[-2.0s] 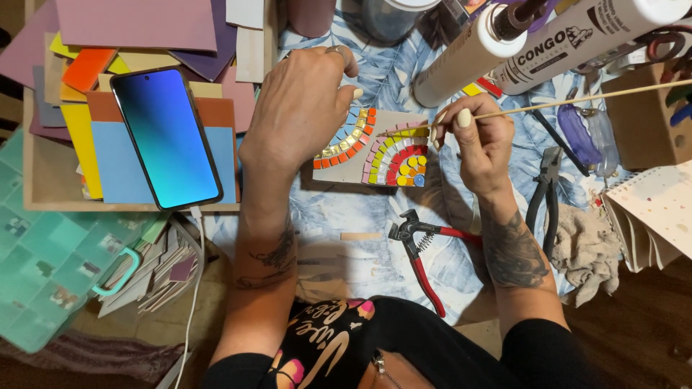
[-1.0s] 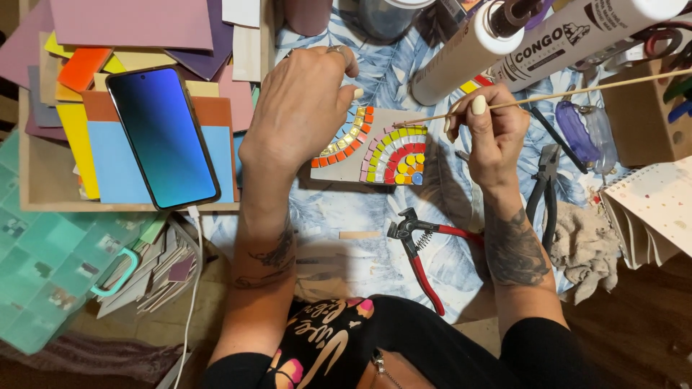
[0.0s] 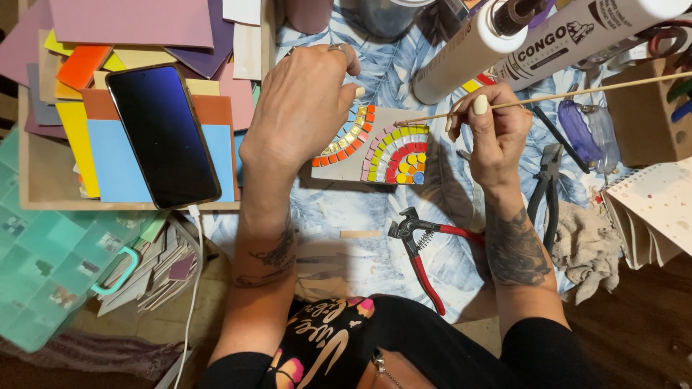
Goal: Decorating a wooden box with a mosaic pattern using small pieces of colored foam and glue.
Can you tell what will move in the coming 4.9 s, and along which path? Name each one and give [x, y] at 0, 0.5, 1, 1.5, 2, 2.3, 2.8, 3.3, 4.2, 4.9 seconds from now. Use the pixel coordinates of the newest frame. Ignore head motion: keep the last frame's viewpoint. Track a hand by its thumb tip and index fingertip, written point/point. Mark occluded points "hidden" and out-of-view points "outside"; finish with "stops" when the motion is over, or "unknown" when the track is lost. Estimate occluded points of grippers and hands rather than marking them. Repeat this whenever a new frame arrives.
long wooden skewer: [551, 97] [547, 100] [545, 101] [563, 100] [558, 99] [557, 99] [567, 99] [566, 98] [565, 99] [576, 97]
right hand: [477, 101]/[462, 111] [468, 105]/[454, 111] [467, 106]/[452, 114] [498, 101]/[480, 107] [489, 97]/[473, 109] [488, 98]/[472, 110] [505, 96]/[489, 104] [504, 94]/[486, 107] [500, 95]/[482, 111] [519, 92]/[500, 105]

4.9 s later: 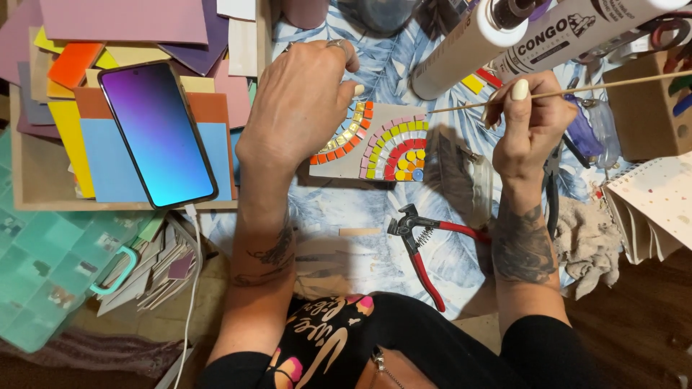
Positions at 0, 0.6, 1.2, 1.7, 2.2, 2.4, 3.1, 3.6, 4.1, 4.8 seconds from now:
long wooden skewer: [577, 90] [572, 89] [572, 89] [579, 90] [611, 106] [600, 133] [535, 200] stops
red-handled tile nippers: [424, 239] [424, 239] [424, 239] [424, 239] [424, 239] [424, 239] [424, 239] [424, 239] [424, 239] [444, 230]
small pink mosaic piece: hidden hidden hidden hidden [436, 80] [457, 100] [465, 193] [468, 237] [458, 242] [443, 266]
left hand: [351, 87]/[346, 71] [351, 87]/[346, 71] [352, 86]/[347, 70] [360, 76]/[352, 63] [396, 17]/[476, 8] [405, 34]/[504, 18] [436, 197]/[504, 186] [449, 242]/[464, 228] [457, 243]/[456, 258] [445, 251]/[441, 268]
right hand: [519, 85]/[500, 98] [509, 86]/[492, 102] [509, 86]/[492, 99] [520, 89]/[499, 100] [584, 105]/[545, 109] [583, 147]/[557, 156] [470, 249]/[472, 228] [474, 241]/[478, 238] [455, 241]/[483, 227] [448, 274]/[457, 272]

